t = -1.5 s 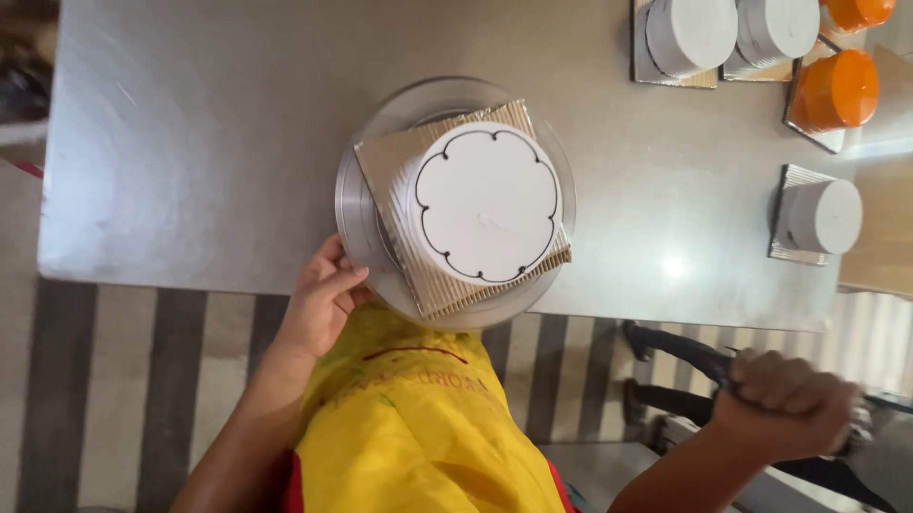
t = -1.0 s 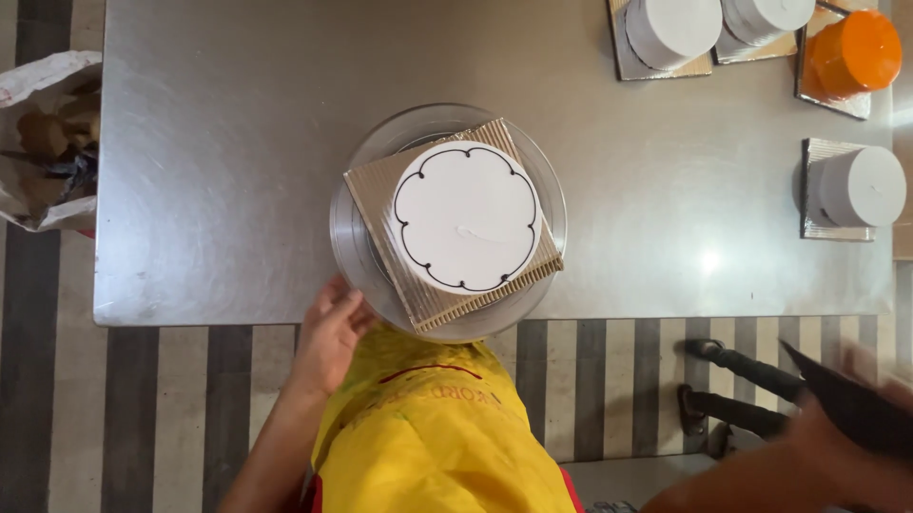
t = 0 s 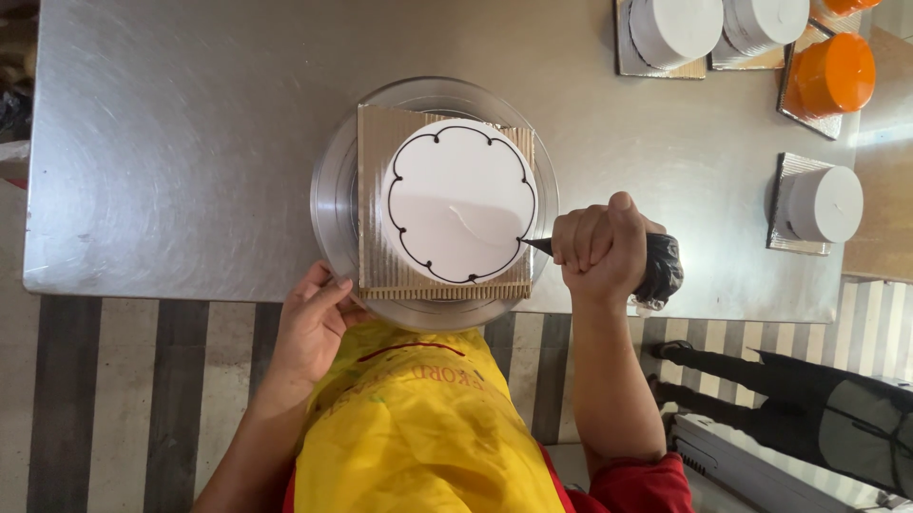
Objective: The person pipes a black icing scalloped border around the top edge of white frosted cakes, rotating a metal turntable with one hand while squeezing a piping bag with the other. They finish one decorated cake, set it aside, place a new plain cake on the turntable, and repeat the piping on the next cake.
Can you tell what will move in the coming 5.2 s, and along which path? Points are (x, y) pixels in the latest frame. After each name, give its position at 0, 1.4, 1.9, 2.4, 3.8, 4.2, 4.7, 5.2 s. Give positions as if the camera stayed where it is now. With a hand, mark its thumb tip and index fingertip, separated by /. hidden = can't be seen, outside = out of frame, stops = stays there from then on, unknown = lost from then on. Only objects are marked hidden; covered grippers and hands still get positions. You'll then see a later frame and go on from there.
white frosted cake on square board: (459, 202) (458, 202) (452, 201) (460, 201) (463, 199) (463, 197) (460, 196) (443, 193)
black icing piping bag: (639, 264) (646, 252) (656, 246) (664, 259) (664, 262) (645, 261) (638, 262) (675, 226)
left hand: (342, 280)/(350, 271) (330, 280)/(338, 255) (340, 290)/(350, 262) (293, 271)/(310, 229) (302, 270)/(309, 232) (321, 275)/(331, 242) stops
right hand: (631, 198)/(610, 261) (641, 183)/(623, 245) (663, 178)/(638, 238) (659, 193)/(642, 251) (658, 194)/(641, 253) (636, 196)/(618, 253) (627, 200)/(611, 258) (643, 178)/(634, 210)

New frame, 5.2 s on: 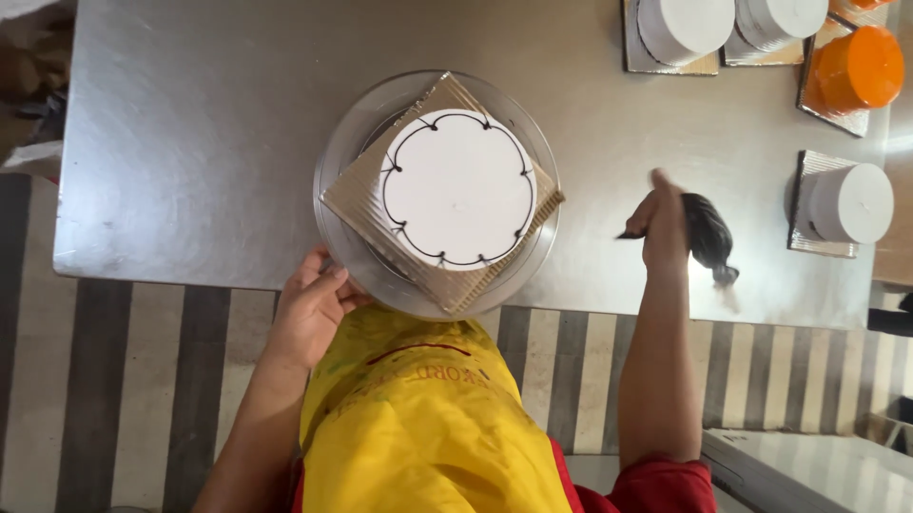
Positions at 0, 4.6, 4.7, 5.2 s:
metal turntable: (438, 194) (383, 145) stops
black icing piping bag: (692, 228) outside stops
left hand: (338, 269)/(343, 242) (415, 399)/(410, 383) (388, 377)/(380, 366) (405, 350)/(398, 342)

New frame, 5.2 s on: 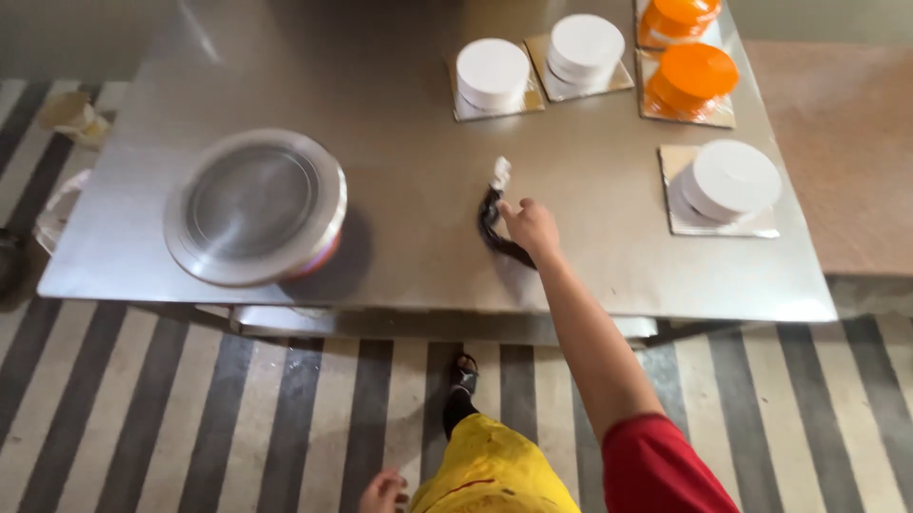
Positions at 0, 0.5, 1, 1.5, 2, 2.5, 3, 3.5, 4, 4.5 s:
white frosted cake on square board: (492, 76) (492, 76) (492, 76) (492, 76) (446, 116) (416, 139) (388, 192) (493, 242) (449, 302) (327, 324)
black icing piping bag: (494, 224) (493, 265) (490, 270) (470, 252) (472, 267) stops
left hand: (402, 473)/(401, 467) (425, 388)/(431, 374) (521, 248)/(515, 250) (453, 212)/(441, 208) (427, 184)/(413, 173) (388, 206)/(387, 190) (380, 265)/(373, 249) (308, 302)/(325, 280) (223, 276)/(253, 230) (205, 374)/(236, 351)
right hand: (499, 200)/(516, 206) (506, 246)/(503, 261) (509, 272)/(508, 274) (489, 246)/(491, 216) (513, 162)/(517, 145) (536, 162)/(519, 165) (540, 189)/(502, 193) (563, 211)/(548, 206) (487, 253)/(483, 246) (423, 326)/(418, 304)

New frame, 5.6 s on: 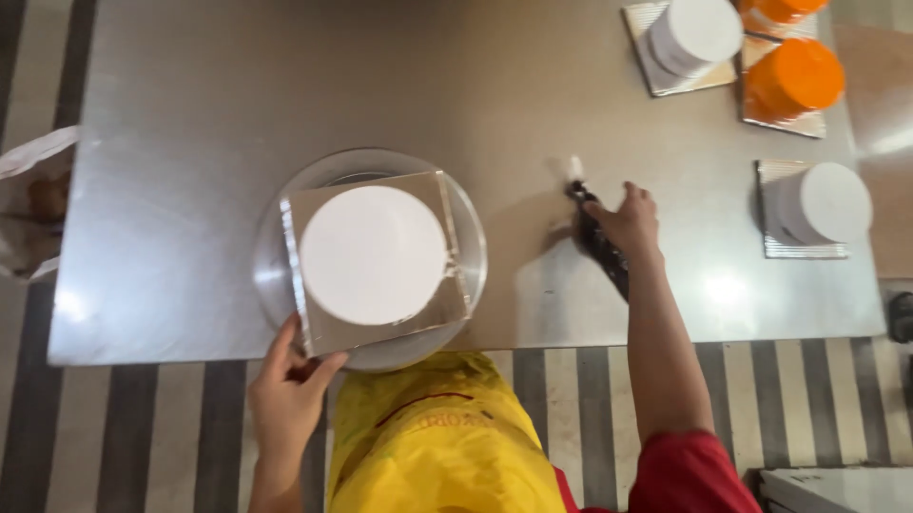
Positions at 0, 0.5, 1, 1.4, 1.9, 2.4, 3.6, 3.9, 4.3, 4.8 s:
metal turntable: (371, 259) (371, 259) (371, 259) (371, 259) (371, 259) (376, 240) (368, 238) (370, 239) (362, 239) (362, 238)
white frosted cake on square board: (374, 255) (389, 232) (389, 232) (389, 232) (389, 232) (361, 234) (358, 233) (361, 233) (350, 236) (346, 236)
black icing piping bag: (599, 239) (634, 247) (730, 275) (787, 251) (701, 239) (721, 218) (513, 210) (515, 213) (536, 205) (539, 205)
right hand: (586, 210)/(620, 192) (654, 207)/(643, 222) (800, 240)/(750, 264) (854, 243)/(820, 229) (787, 214)/(734, 227) (812, 187)/(730, 217) (414, 233)/(432, 287) (413, 233)/(433, 287) (431, 225)/(451, 278) (424, 221)/(449, 274)

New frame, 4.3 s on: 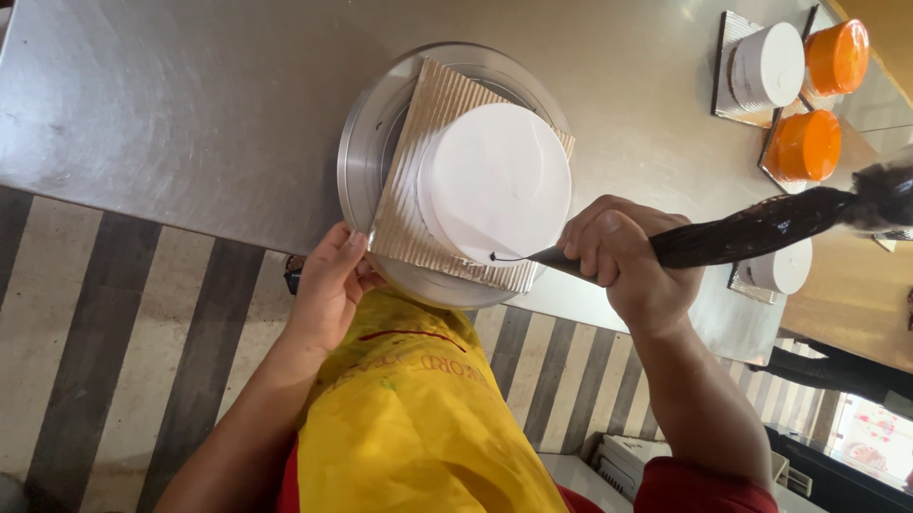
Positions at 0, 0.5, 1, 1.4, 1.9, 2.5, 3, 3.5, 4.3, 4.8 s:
metal turntable: (455, 175) (456, 174) (456, 175) (456, 176) (457, 177) (459, 177) (458, 180) (454, 178) (452, 177) (436, 175)
black icing piping bag: (720, 238) (729, 241) (729, 228) (728, 232) (725, 224) (729, 223) (737, 205) (748, 213) (754, 203) (766, 258)
left hand: (355, 236)/(373, 227) (349, 235)/(370, 226) (324, 230)/(351, 211) (319, 230)/(350, 208) (336, 240)/(362, 221) (339, 245)/(364, 228) (296, 233)/(325, 208) (294, 231)/(325, 211) (296, 230)/(328, 213) (335, 248)/(361, 238)
right hand: (619, 218)/(613, 280) (621, 213)/(617, 277) (633, 197)/(623, 257) (630, 200)/(622, 261) (633, 186)/(619, 247) (638, 183)/(620, 242) (646, 171)/(626, 224) (656, 177)/(635, 228) (666, 168)/(645, 220) (797, 223)/(765, 270)

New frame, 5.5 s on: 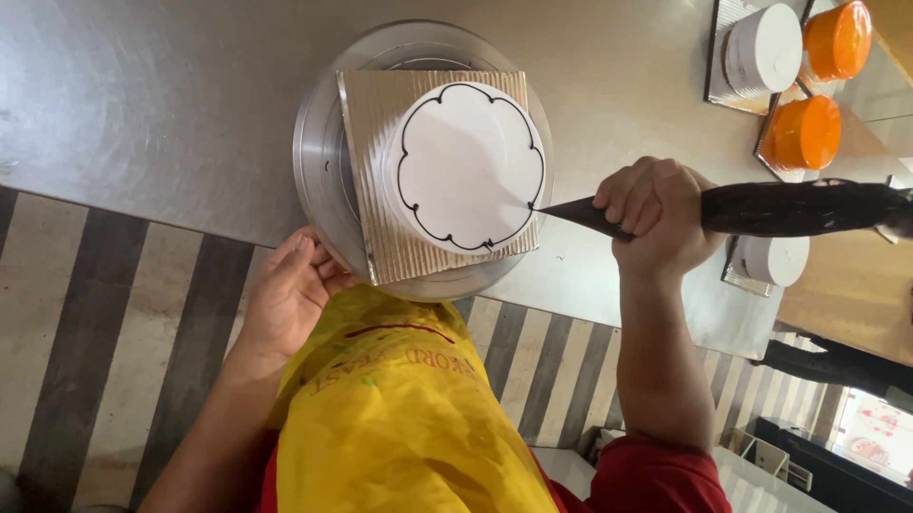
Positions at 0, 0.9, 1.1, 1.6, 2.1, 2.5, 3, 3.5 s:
black icing piping bag: (742, 209) (746, 203) (765, 200) (745, 189) (764, 184) (760, 186) (743, 180) (750, 173)
left hand: (301, 237)/(338, 227) (278, 229)/(321, 212) (273, 229)/(313, 210) (287, 231)/(328, 218) (275, 235)/(323, 222) (226, 229)/(294, 198) (274, 236)/(323, 217) (278, 235)/(320, 217)
right hand: (674, 167)/(659, 228) (680, 160)/(663, 216) (707, 155)/(689, 213) (669, 148)/(657, 210) (689, 139)/(670, 198) (689, 146)/(669, 199) (674, 134)/(654, 193) (688, 124)/(666, 186)

